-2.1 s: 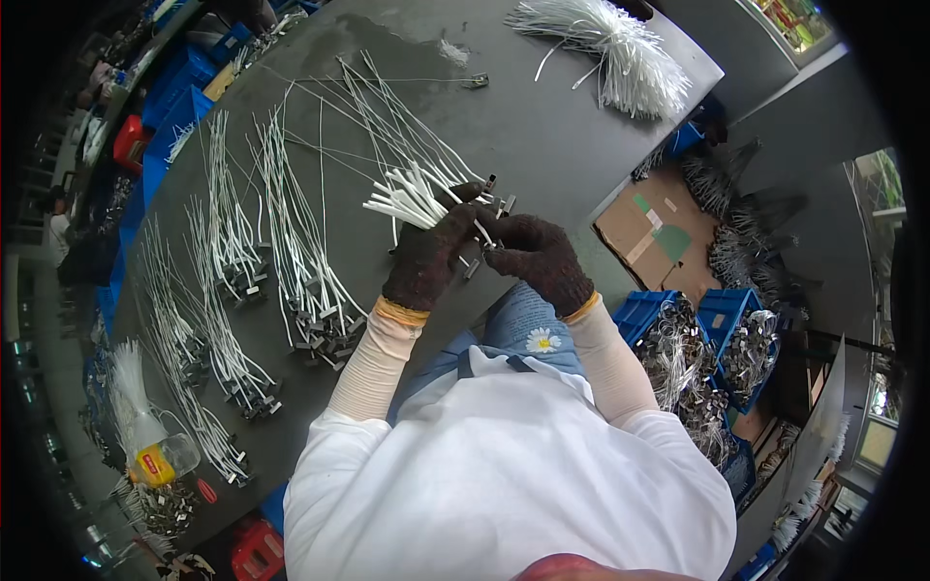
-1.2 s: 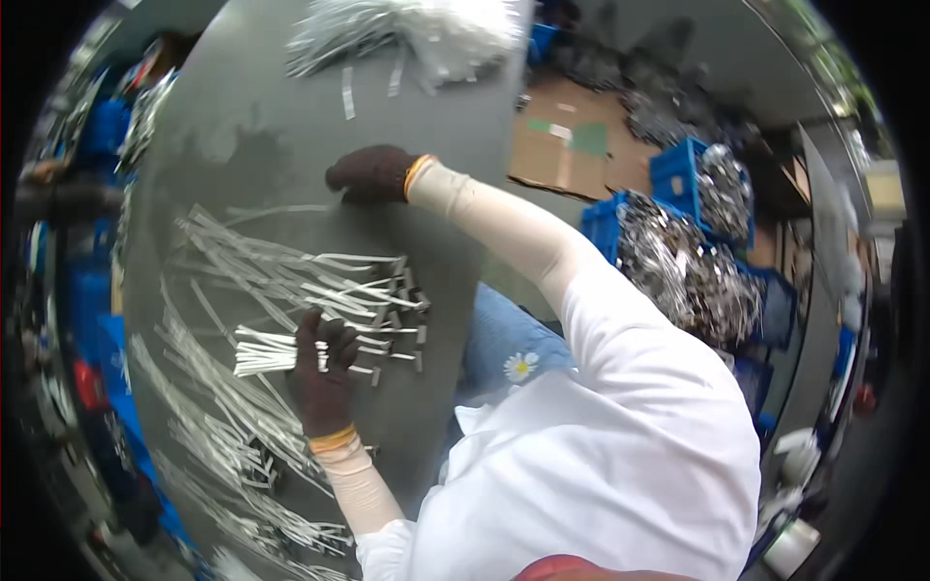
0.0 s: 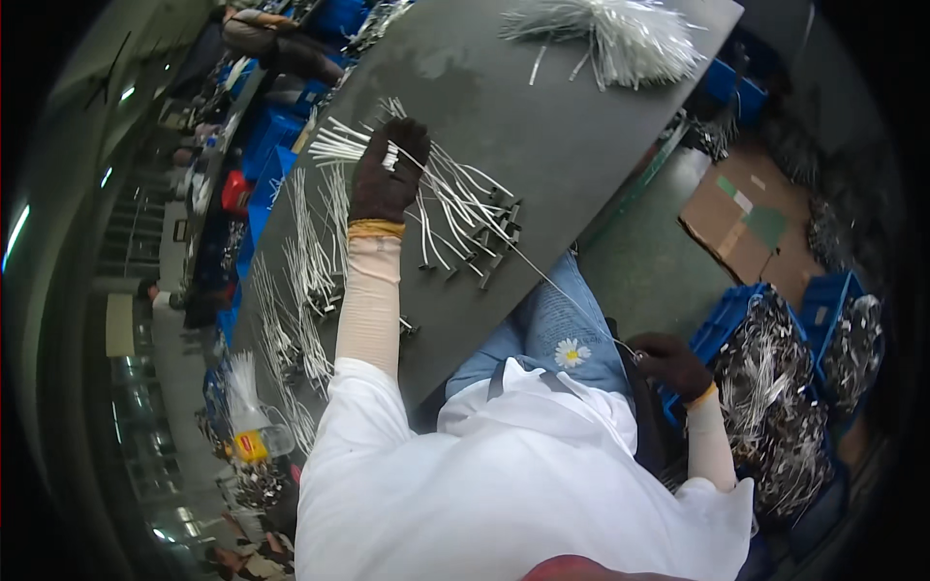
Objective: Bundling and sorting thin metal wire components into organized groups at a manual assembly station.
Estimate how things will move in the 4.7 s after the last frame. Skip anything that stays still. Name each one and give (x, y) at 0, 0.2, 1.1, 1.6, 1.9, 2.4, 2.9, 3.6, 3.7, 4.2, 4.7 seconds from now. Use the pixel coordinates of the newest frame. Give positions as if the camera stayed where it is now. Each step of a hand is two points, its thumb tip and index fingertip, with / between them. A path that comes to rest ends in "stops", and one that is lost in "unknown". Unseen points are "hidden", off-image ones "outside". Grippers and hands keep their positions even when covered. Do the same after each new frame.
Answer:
bunch of short white sleeves: (349, 145) (335, 151) (318, 175) (318, 181) (309, 185) (298, 189) (298, 187) (316, 182) (352, 190) (386, 235) (371, 203)
single wire with metal clip: (511, 244) (502, 243) (472, 247) (468, 242) (464, 249) (456, 254) (459, 257) (468, 259) (466, 241) (379, 191) (374, 163)
left hand: (387, 136)/(395, 126) (364, 133)/(377, 124) (342, 158)/(358, 147) (343, 160)/(354, 152) (332, 164)/(347, 156) (315, 168)/(340, 151) (314, 175)/(338, 147) (349, 182)/(386, 169) (403, 204)/(430, 190) (434, 230)/(460, 210) (404, 188)/(423, 178)
right hand: (639, 365)/(629, 348) (656, 379)/(646, 371) (660, 378)/(652, 364) (656, 371)/(647, 354) (659, 372)/(651, 360) (665, 370)/(659, 363) (674, 372)/(664, 362) (665, 376)/(656, 369) (642, 360)/(633, 351) (510, 289)/(502, 260) (459, 221)/(466, 207)

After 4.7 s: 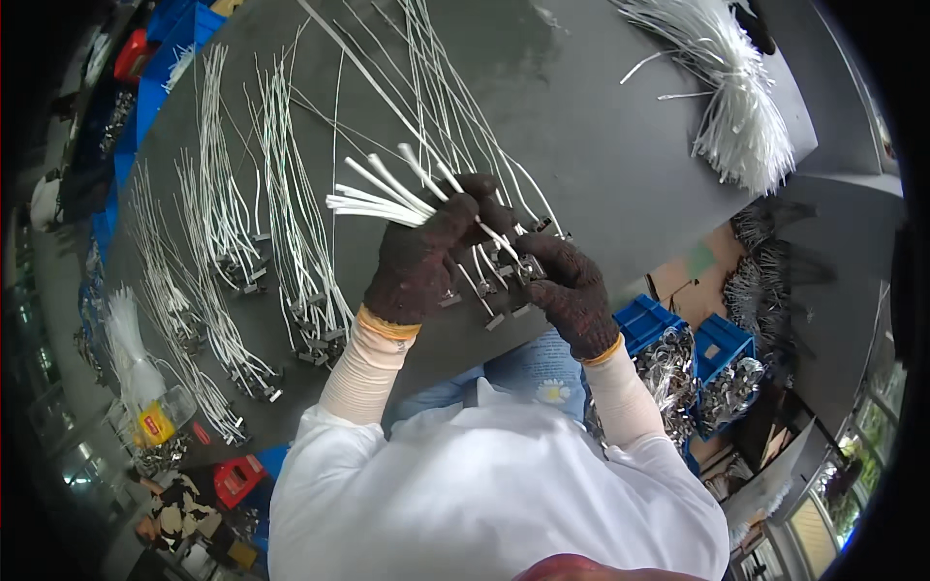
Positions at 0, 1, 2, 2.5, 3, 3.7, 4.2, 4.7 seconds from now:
bunch of short white sleeves: (385, 199) (406, 358) hidden hidden hidden hidden hidden hidden
single wire with metal clip: (407, 123) (449, 256) hidden hidden hidden hidden hidden hidden
bundle of wires with metal clips: (458, 131) (458, 131) (458, 131) (467, 154) (460, 141) (500, 139) (374, 185) (339, 190)
left hand: (463, 204)/(486, 189) (438, 376)/(458, 348) (288, 442)/(273, 435) (352, 293)/(323, 276) (344, 249)/(294, 241) (319, 260)/(268, 249) (456, 325)/(381, 161) (531, 447)/(525, 274)
right hand: (530, 290)/(521, 244) (535, 359)/(540, 325) (561, 213)/(565, 178) (470, 165)/(502, 124) (433, 155)/(480, 117) (502, 166)/(508, 153) (452, 273)/(455, 225) (434, 273)/(432, 215)

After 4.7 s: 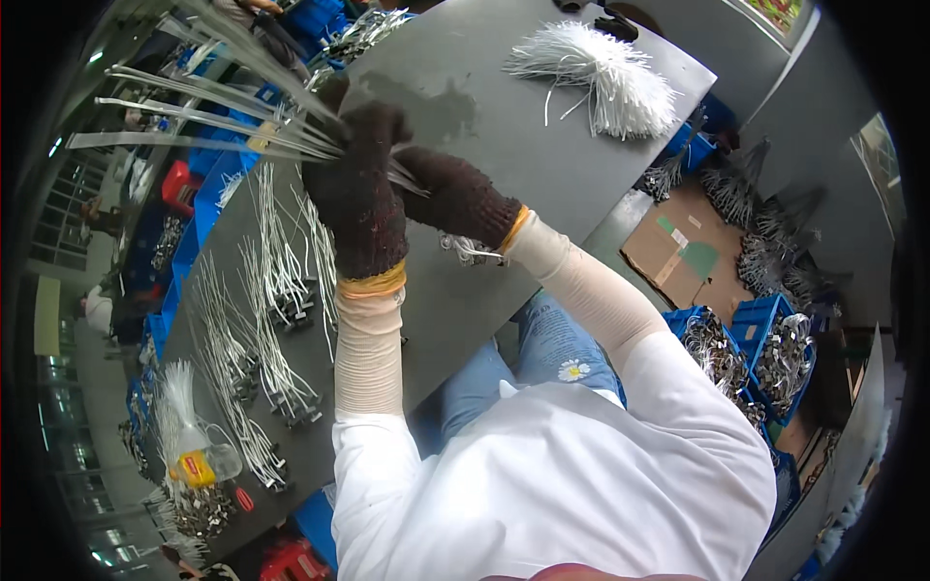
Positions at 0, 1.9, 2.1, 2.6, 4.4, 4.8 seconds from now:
bundle of wires with metal clips: (349, 157) (426, 207) (389, 190) (388, 163) (513, 166) (513, 166)
thick bundle of wires with metal clips: (320, 269) (320, 269) (320, 269) (320, 269) (319, 238) (308, 244)
left hand: (372, 110)/(368, 94) (385, 277)/(348, 251) (382, 267)/(283, 244) (319, 188)/(201, 179) (196, 121)/(238, 99) (215, 123)/(224, 100)
right hand: (398, 200)/(393, 175) (346, 212)/(349, 229) (323, 199)/(320, 201) (338, 179)/(331, 162) (283, 224)/(297, 221) (457, 276)/(440, 253)

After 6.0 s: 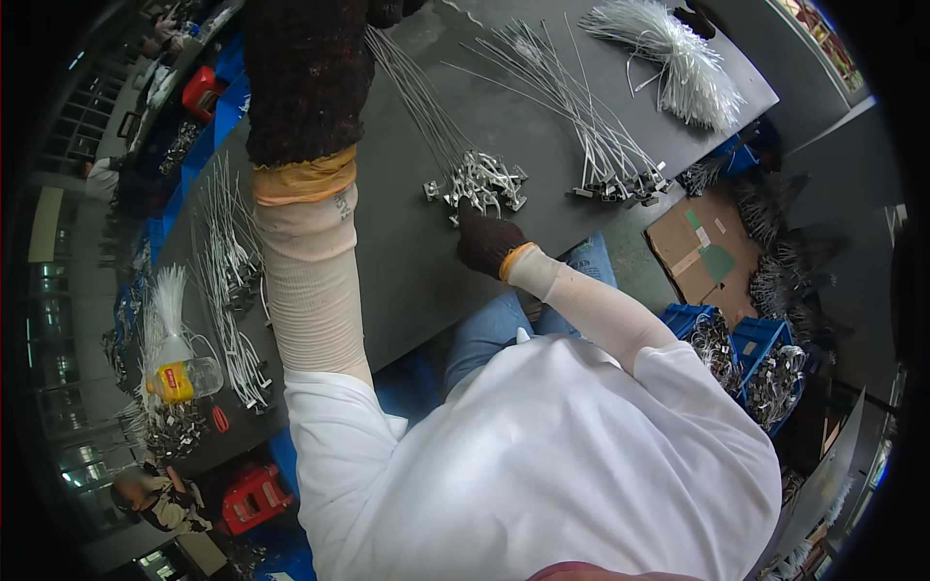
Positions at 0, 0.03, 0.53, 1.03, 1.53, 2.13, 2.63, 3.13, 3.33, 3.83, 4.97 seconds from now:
thick bundle of wires with metal clips: (421, 102) (419, 102) (425, 104) (406, 107) (386, 104) (381, 119) (371, 137) (399, 109) (412, 99) (439, 88) hidden
left hand: outside outside outside outside outside outside (368, 2)/outside outside outside outside (456, 170)/(441, 169)
right hand: (470, 242)/(469, 214) (464, 240)/(465, 212) (479, 239)/(478, 215) (521, 241)/(503, 214) (518, 223)/(511, 209) (521, 170)/(527, 171) (474, 159)/(484, 149) (522, 164)/(514, 161) (517, 222)/(494, 196) (509, 226)/(496, 190) unknown

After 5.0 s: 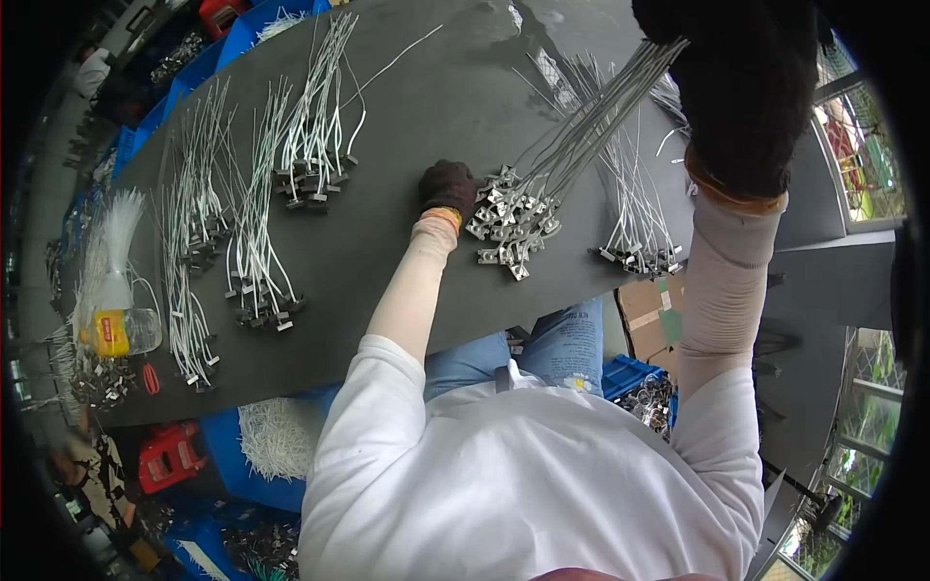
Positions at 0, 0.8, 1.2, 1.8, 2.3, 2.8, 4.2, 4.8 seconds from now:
thick bundle of wires with metal clips: hidden hidden hidden hidden hidden (604, 168) (595, 184) (585, 184)
left hand: (485, 183)/(468, 176) (483, 176)/(466, 152) (483, 201)/(473, 190) (475, 222)/(472, 202) (470, 220)/(455, 193) (590, 111)/(615, 37) (654, 59)/(650, 92) (659, 67)/(656, 97)

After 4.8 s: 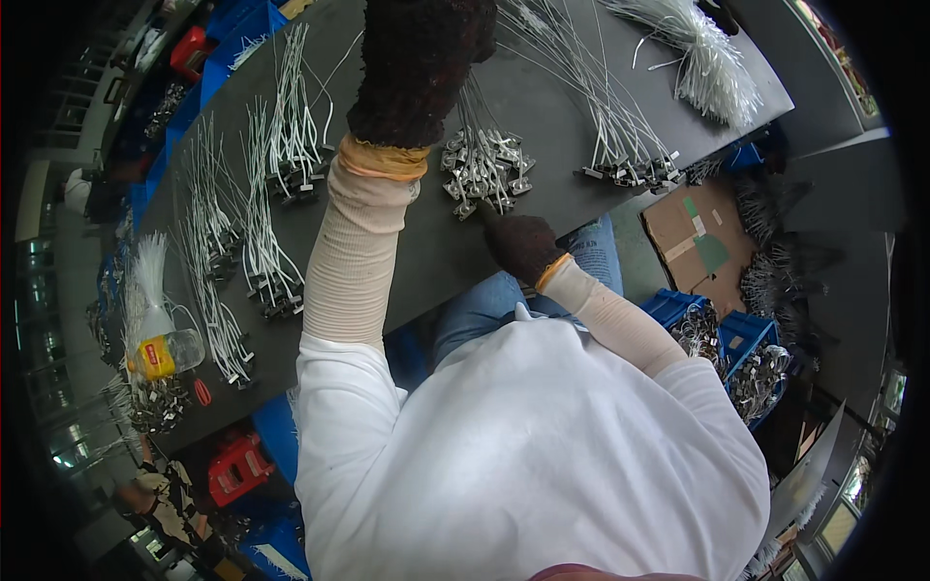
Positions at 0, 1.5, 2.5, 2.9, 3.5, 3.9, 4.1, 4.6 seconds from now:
thick bundle of wires with metal clips: (469, 94) (431, 79) (481, 66) (479, 66) (473, 67) (481, 60) (483, 60) (477, 66)
left hand: outside (517, 15)/(522, 27) (464, 20)/(487, 36) (469, 21)/(491, 36) (462, 22)/(484, 37) (475, 16)/(495, 37) (480, 15)/(499, 35) (468, 21)/(486, 42)
right hand: (491, 234)/(486, 214) (460, 151)/(462, 127) (732, 95)/(733, 100) (729, 94)/(733, 101) (730, 95)/(745, 95) (731, 100)/(737, 101) (735, 100)/(746, 96) (732, 91)/(735, 90)

